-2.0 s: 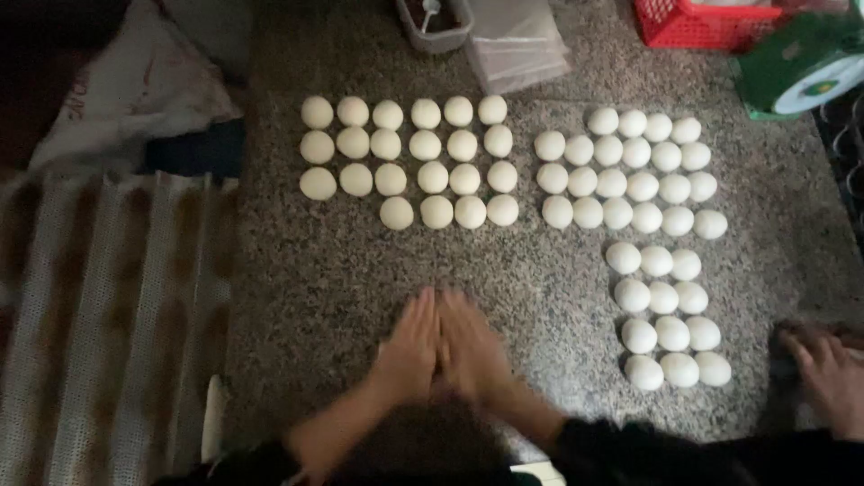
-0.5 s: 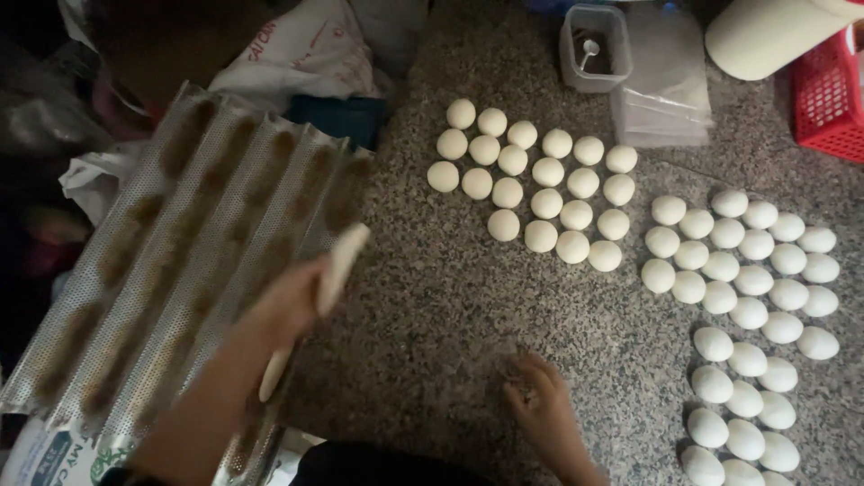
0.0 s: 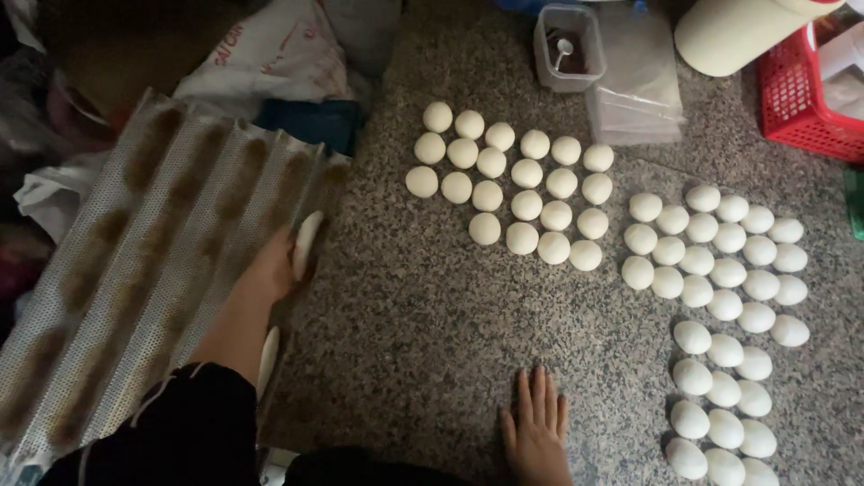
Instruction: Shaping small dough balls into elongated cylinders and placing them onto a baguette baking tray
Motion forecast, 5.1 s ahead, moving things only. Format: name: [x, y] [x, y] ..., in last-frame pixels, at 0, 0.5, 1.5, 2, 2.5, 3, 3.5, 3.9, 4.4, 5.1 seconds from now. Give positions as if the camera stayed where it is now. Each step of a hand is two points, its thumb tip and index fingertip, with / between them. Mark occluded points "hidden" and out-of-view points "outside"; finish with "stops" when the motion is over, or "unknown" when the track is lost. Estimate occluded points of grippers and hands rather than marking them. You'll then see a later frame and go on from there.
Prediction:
white dough piece: [485, 228] [485, 228] [511, 360] [514, 374] [522, 338] [520, 376] [507, 402] [655, 267] [501, 342] [501, 339]
left hand: [294, 220]/[314, 232] [301, 301]/[295, 298] [518, 369]/[514, 338] [520, 391]/[503, 398] [523, 319]/[521, 330] [497, 323]/[485, 362] [479, 353]/[506, 383] [445, 387]/[446, 385] [489, 327]/[493, 313] [500, 342]/[498, 324]
right hand: [503, 412]/[523, 374] [500, 412]/[521, 374] [548, 364]/[511, 355] [526, 331]/[518, 370] [546, 337]/[516, 325] [559, 350]/[537, 362] [554, 378]/[485, 376] [646, 317]/[650, 281] [517, 365]/[513, 348] [515, 355]/[508, 331]

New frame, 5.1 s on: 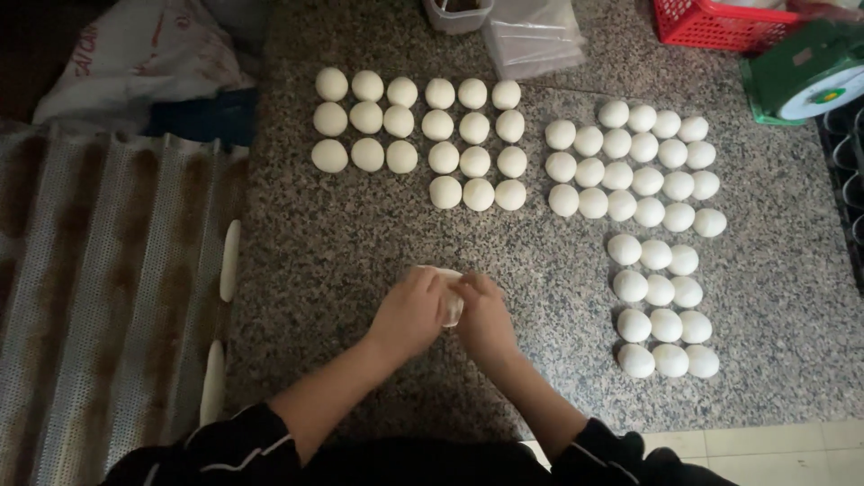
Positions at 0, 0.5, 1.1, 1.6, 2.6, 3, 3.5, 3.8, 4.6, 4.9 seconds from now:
left hand: [443, 297]/[439, 280] [441, 321]/[443, 297] [436, 333]/[441, 301] [434, 346]/[441, 313] [436, 260]/[433, 247] [442, 330]/[444, 298] [440, 330]/[441, 298] [440, 337]/[441, 305] [448, 288]/[429, 247] [462, 337]/[442, 283]
right hand: [464, 306]/[453, 285] [450, 331]/[449, 301] [448, 334]/[444, 302] [434, 352]/[438, 316] [455, 272]/[447, 258] [450, 324]/[451, 301] [448, 322]/[451, 292] [447, 340]/[443, 309] [438, 276]/[443, 242] [441, 322]/[444, 281]

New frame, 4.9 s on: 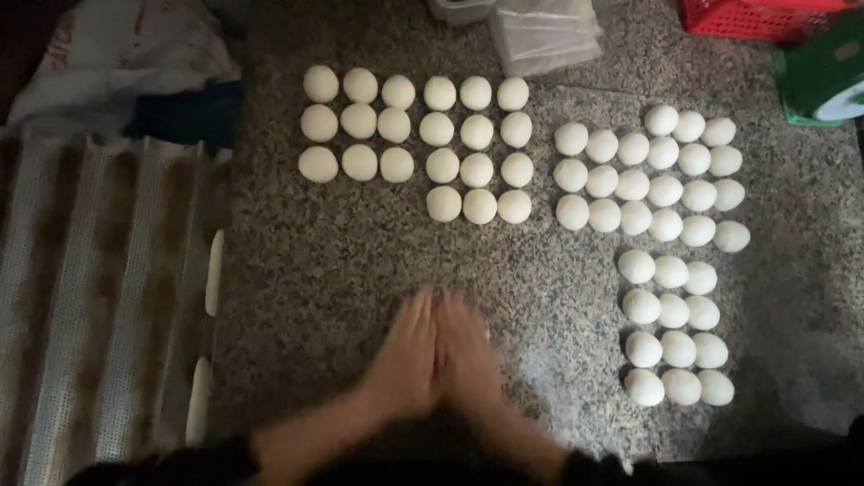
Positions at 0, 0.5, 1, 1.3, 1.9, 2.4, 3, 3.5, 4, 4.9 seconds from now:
white dough piece: hidden hidden hidden hidden [429, 420] outside outside [127, 482] outside outside
left hand: [456, 367]/[435, 306] [454, 311]/[451, 251] [471, 273]/[438, 212] [439, 404]/[446, 358] [422, 427]/[432, 408] outside/[235, 436] [85, 462]/[148, 464] outside [389, 242]/[364, 253] [454, 199]/[421, 198]
right hand: [435, 346]/[439, 303] [439, 302]/[447, 247] [444, 250]/[461, 206] [453, 390]/[451, 357] [465, 402]/[466, 385] [400, 403]/[389, 380] [432, 390]/[428, 380] [444, 365]/[437, 360] [493, 338]/[502, 311] [497, 338]/[502, 313]

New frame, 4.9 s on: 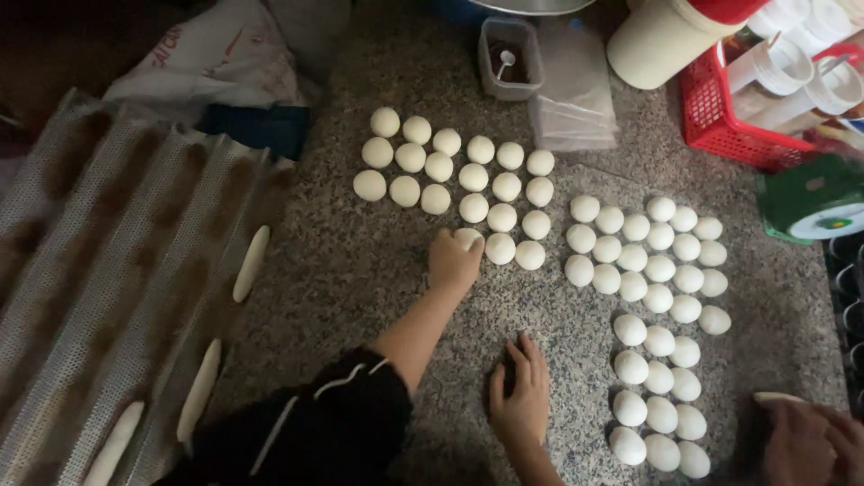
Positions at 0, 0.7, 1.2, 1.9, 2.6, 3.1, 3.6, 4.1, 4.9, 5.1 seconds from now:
white dough piece: [467, 242] [424, 355] [446, 346] [475, 336] [442, 382] [577, 215] [435, 335] [431, 318] [431, 323] [424, 321]
left hand: [480, 236]/[449, 231] [433, 366]/[426, 350] [440, 348]/[446, 351] [478, 324]/[478, 337] [423, 333]/[450, 360] [399, 383]/[405, 384] [424, 321]/[432, 292] [437, 357]/[447, 322] [425, 345]/[433, 328] [427, 357]/[441, 327]
right hand: [500, 367]/[508, 345] [440, 338]/[417, 345] [457, 332]/[449, 360] [492, 313]/[470, 357] [485, 340]/[407, 358] [548, 272]/[553, 253] [457, 339]/[449, 337] [436, 360]/[442, 327] [435, 366]/[442, 334] [438, 376]/[444, 329]

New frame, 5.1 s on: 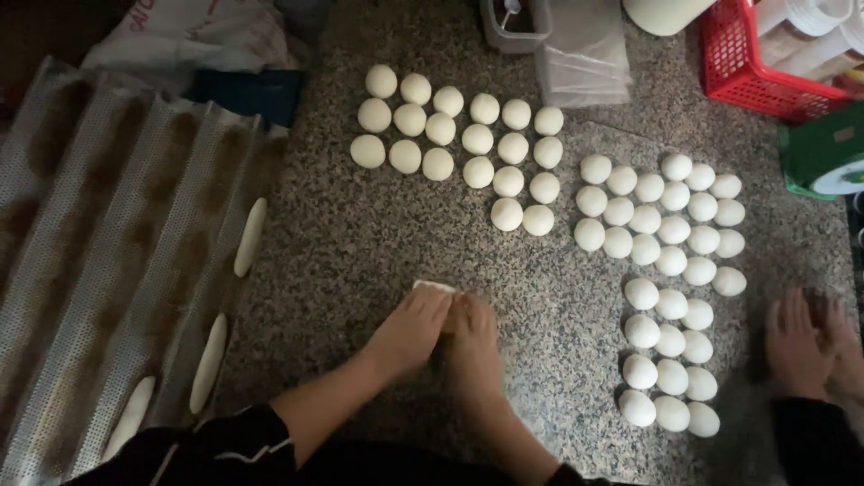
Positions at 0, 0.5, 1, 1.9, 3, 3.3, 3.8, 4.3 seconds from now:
white dough piece: [435, 290] [449, 316] [435, 311] [433, 329] hidden hidden [425, 358] [434, 358]
left hand: [438, 326]/[452, 295] [437, 325]/[447, 297] [429, 348]/[441, 315] [428, 367]/[434, 348] [458, 299]/[445, 251] [448, 326]/[447, 282] [464, 375]/[449, 318] [447, 400]/[459, 345]
right hand: [449, 344]/[455, 297] [449, 334]/[445, 302] [457, 347]/[447, 319] [426, 378]/[433, 343] [446, 287]/[450, 255] [440, 329]/[445, 279] [438, 350]/[437, 310] [442, 382]/[451, 338]

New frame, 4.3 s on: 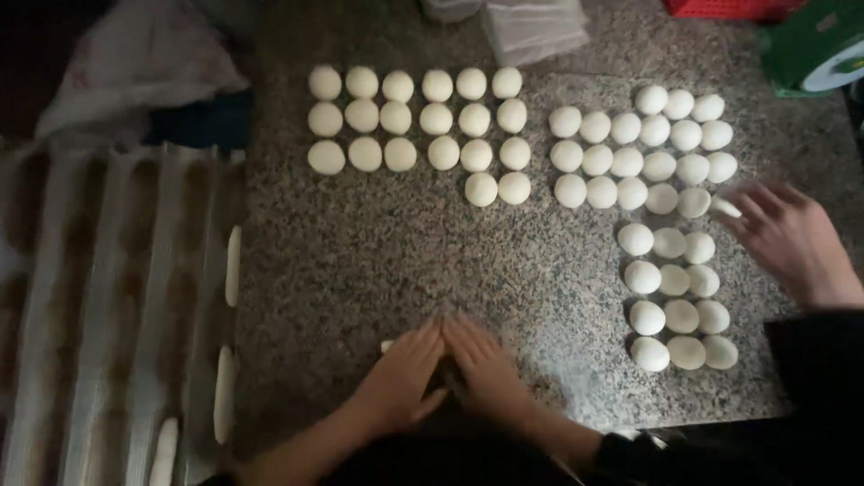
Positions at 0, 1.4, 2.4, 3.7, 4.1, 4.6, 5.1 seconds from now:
white dough piece: [429, 351] [154, 324] [169, 331] stops
white dough piece: [481, 189] [481, 189] [481, 189] [439, 349] [441, 338] [424, 295] [438, 331]
left hand: [448, 390]/[449, 334] [152, 319]/[154, 334] [166, 389]/[185, 384] [444, 363]/[435, 369] [460, 354]/[448, 356] [408, 285]/[408, 299] [407, 294]/[419, 315]
right hand: [444, 371]/[444, 327] [474, 352]/[469, 351] [467, 228]/[489, 185] [445, 323]/[440, 357] [445, 314]/[438, 341] [447, 293]/[435, 289] [462, 288]/[450, 320]

